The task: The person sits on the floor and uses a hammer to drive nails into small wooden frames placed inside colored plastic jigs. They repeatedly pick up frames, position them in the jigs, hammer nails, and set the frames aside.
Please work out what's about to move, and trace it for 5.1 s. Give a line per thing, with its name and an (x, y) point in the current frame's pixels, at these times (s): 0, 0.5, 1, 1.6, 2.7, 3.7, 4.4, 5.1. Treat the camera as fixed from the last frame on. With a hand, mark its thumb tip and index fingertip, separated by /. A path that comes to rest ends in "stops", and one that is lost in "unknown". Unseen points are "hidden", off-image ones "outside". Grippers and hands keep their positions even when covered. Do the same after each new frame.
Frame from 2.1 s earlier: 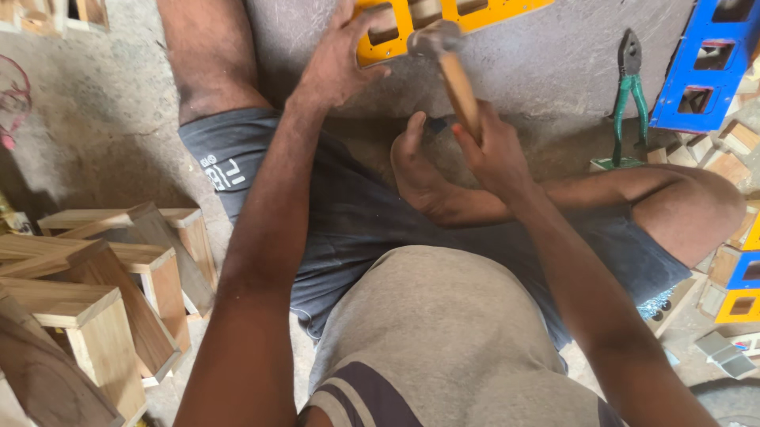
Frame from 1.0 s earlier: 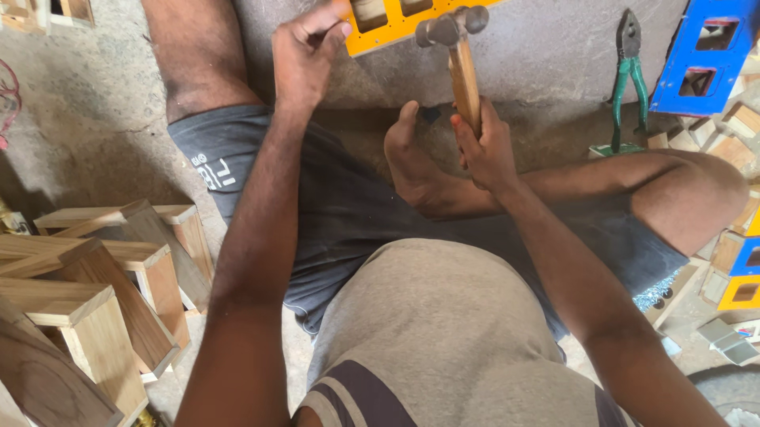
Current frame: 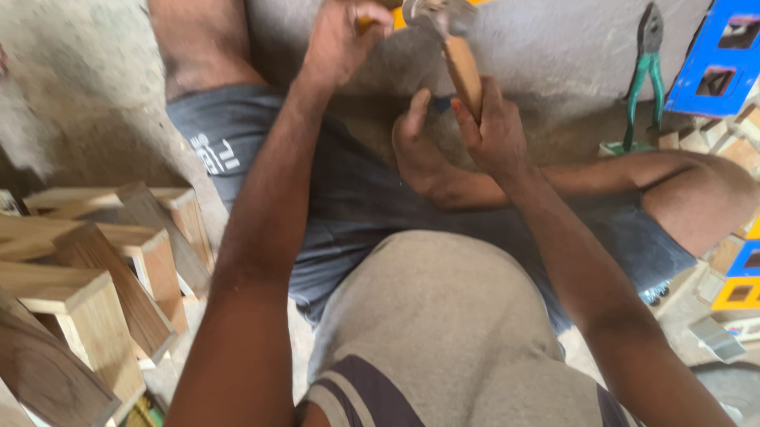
ball-peen hammer with wooden handle: (463, 71) (571, 109) (446, 72) (479, 161) (499, 148) (554, 79) (528, 95) (677, 261)
wooden box with yellow four-hole plate: (410, 12) (412, 4) outside outside (441, 12) (441, 12) (408, 5) outside
left hand: (387, 33)/(387, 23) (378, 41)/(360, 1) unknown
right hand: (453, 100)/(468, 78) (482, 128)/(488, 103) (462, 100)/(470, 90) (474, 111)/(490, 89) (489, 167)/(513, 128) (536, 92)/(547, 70) (515, 130)/(523, 130) (550, 147)/(564, 141)

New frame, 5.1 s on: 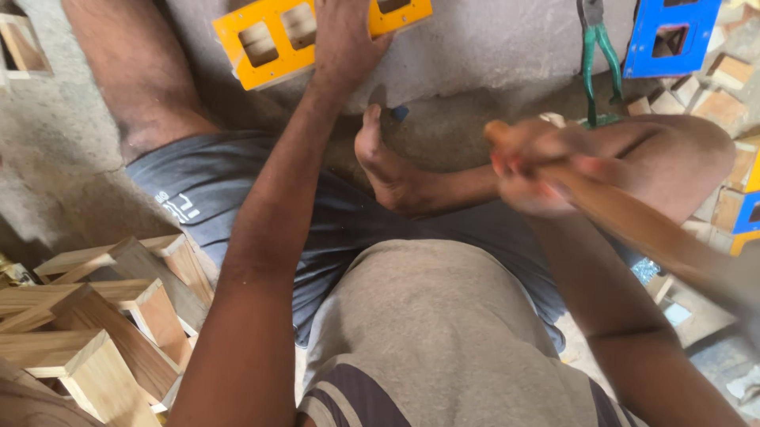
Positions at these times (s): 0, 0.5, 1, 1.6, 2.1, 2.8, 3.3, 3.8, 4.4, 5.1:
ball-peen hammer with wooden handle: (629, 219) (513, 94) (513, 68) (489, 83) (491, 81) (505, 76) (503, 70) (492, 75) (443, 100) (385, 81)
wooden box with yellow four-hole plate: (345, 13) (359, 2) (354, 3) (354, 3) (354, 3) (354, 3) (354, 3) (354, 3) outside outside
right hand: (486, 131)/(498, 122) (499, 124)/(508, 128) (495, 111)/(500, 116) (478, 120)/(487, 119) (479, 121)/(491, 118) (491, 115)/(500, 111) (489, 107)/(499, 112) (478, 109)/(486, 106) (446, 136)/(457, 127) (405, 112)/(410, 85)

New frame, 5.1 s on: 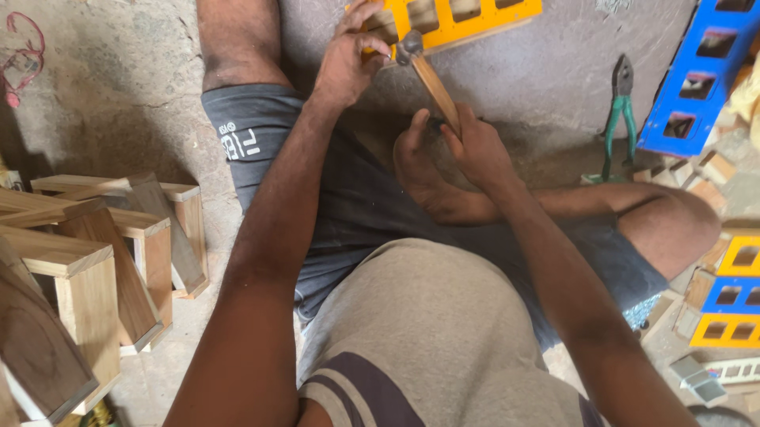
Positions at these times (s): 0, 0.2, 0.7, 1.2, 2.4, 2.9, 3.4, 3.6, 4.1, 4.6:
ball-peen hammer with wooden handle: (437, 93) (471, 119) (501, 50) (495, 200) stops
wooden box with yellow four-hole plate: (446, 14) (448, 29) (439, 14) (455, 63) outside hidden hidden hidden hidden outside
open rectangular wooden frame: hidden hidden hidden hidden hidden hidden outside (495, 25) (431, 59) (451, 63)
blue four-hole plastic plate: (704, 68) (704, 68) (704, 68) (704, 68) (704, 68) (704, 68) (704, 68) (704, 68) (704, 68) (701, 119)
left hand: (389, 64)/(390, 52) (383, 79)/(381, 28) (372, 77)/(370, 26) (451, 144)/(500, 22) (389, 103)/(391, 72) (392, 113)/(393, 92) (356, 103)/(352, 91) (280, 37)/(280, 27) (311, 36)/(294, 13) (367, 60)/(357, 33)
right hand: (443, 128)/(453, 106) (468, 159)/(474, 142) (484, 112)/(490, 108) (476, 180)/(537, 118) (744, 289)/outside outside outside (540, 69)/(529, 48) (647, 102)/(656, 91) (661, 147)/(728, 142)

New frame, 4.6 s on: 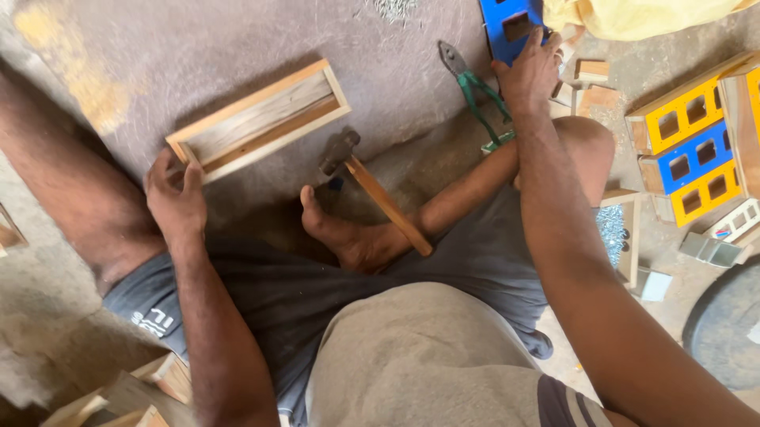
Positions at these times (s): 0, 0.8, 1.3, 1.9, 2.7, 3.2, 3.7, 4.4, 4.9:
open rectangular wooden frame: (259, 121) (253, 133) (241, 128) (239, 122) (250, 123) (249, 138) (224, 134) (222, 130) (221, 128)
blue four-hole plastic plate: (513, 21) (253, 130) (242, 123) (238, 119) (247, 119) (248, 134) (223, 129) stops
left hand: (187, 163)/(161, 148) (204, 193)/(181, 147) (191, 191)/(151, 159) (293, 78)/(266, 42) (323, 0)/outside (350, 18)/(350, 12) (261, 112)/(258, 101) (277, 113)/(275, 104) (293, 123)/(291, 115)
right hand: (496, 65)/(542, 30) (326, 137)/(294, 88) (321, 125)/(318, 97) (325, 120)/(322, 95) (325, 122)/(327, 97) (330, 131)/(329, 111) (308, 127)/(307, 106) (309, 119)/(279, 72) (312, 133)/(305, 85)

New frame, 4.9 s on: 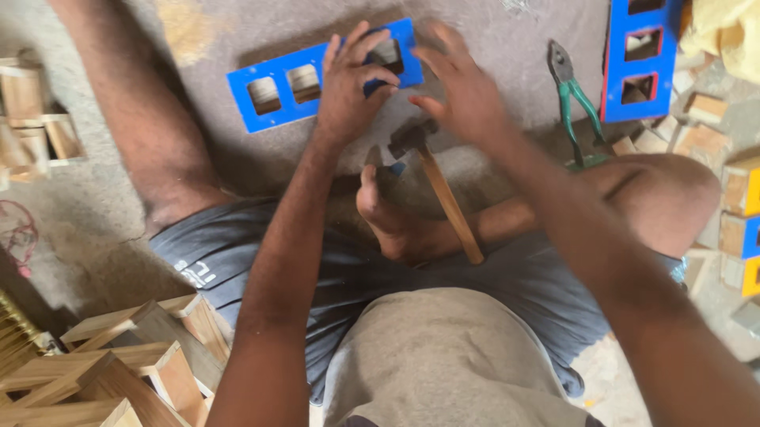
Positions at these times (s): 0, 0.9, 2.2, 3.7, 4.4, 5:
ball-peen hammer with wooden handle: (443, 193) (470, 124) (478, 153) (475, 154) (408, 145) (431, 139)
open rectangular wooden frame: (325, 81) (325, 76) (323, 80) (373, 71) (369, 50) (373, 42)
blue four-hole plastic plate: (325, 76) (325, 72) (323, 76) (372, 66) (367, 45) (372, 39)
left hand: (396, 89)/(396, 81) (398, 88)/(395, 80) (294, 134)/(283, 65) (244, 117)/(245, 103) (326, 111)/(324, 105) (318, 119)/(289, 59)
right hand: (413, 105)/(421, 52) (463, 155)/(475, 130) (474, 188)/(486, 190) (469, 164)/(464, 170) (413, 183)/(426, 176) (422, 186)/(427, 168)

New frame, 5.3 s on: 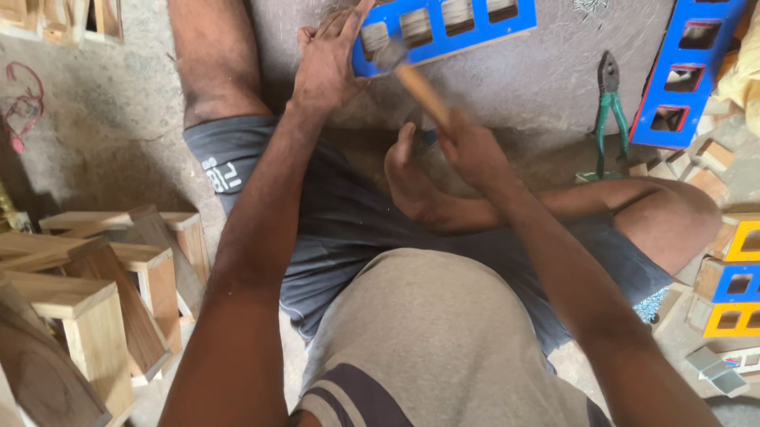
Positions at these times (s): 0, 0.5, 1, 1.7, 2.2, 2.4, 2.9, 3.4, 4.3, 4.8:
ball-peen hammer with wooden handle: (425, 97) (491, 177) (481, 194) (481, 194) (481, 194) (481, 194) (481, 194) (481, 194) (499, 131) (491, 107)
open rectangular wooden frame: (441, 26) (446, 26) (396, 67) (378, 63) (363, 60) (363, 60) (363, 60) (363, 60) (364, 51) (362, 54)
blue four-hole plastic plate: (441, 23) (446, 21) (395, 62) (378, 55) (361, 50) stops
left hand: (372, 72)/outside (511, 47)/outside (313, 75)/(304, 77) (365, 38)/outside outside outside (541, 98)/(537, 95) (457, 108)/(461, 105) (442, 67)/(441, 59) (440, 68)/(439, 55)
right hand: (441, 133)/(450, 121) (484, 169)/(502, 152) (469, 61)/(478, 60) (520, 165)/(524, 164) (561, 94)/(569, 70) (554, 96)/(557, 75) (547, 90)/(543, 88) (480, 129)/(478, 116) (484, 159)/(488, 167) (485, 139)/(501, 133)

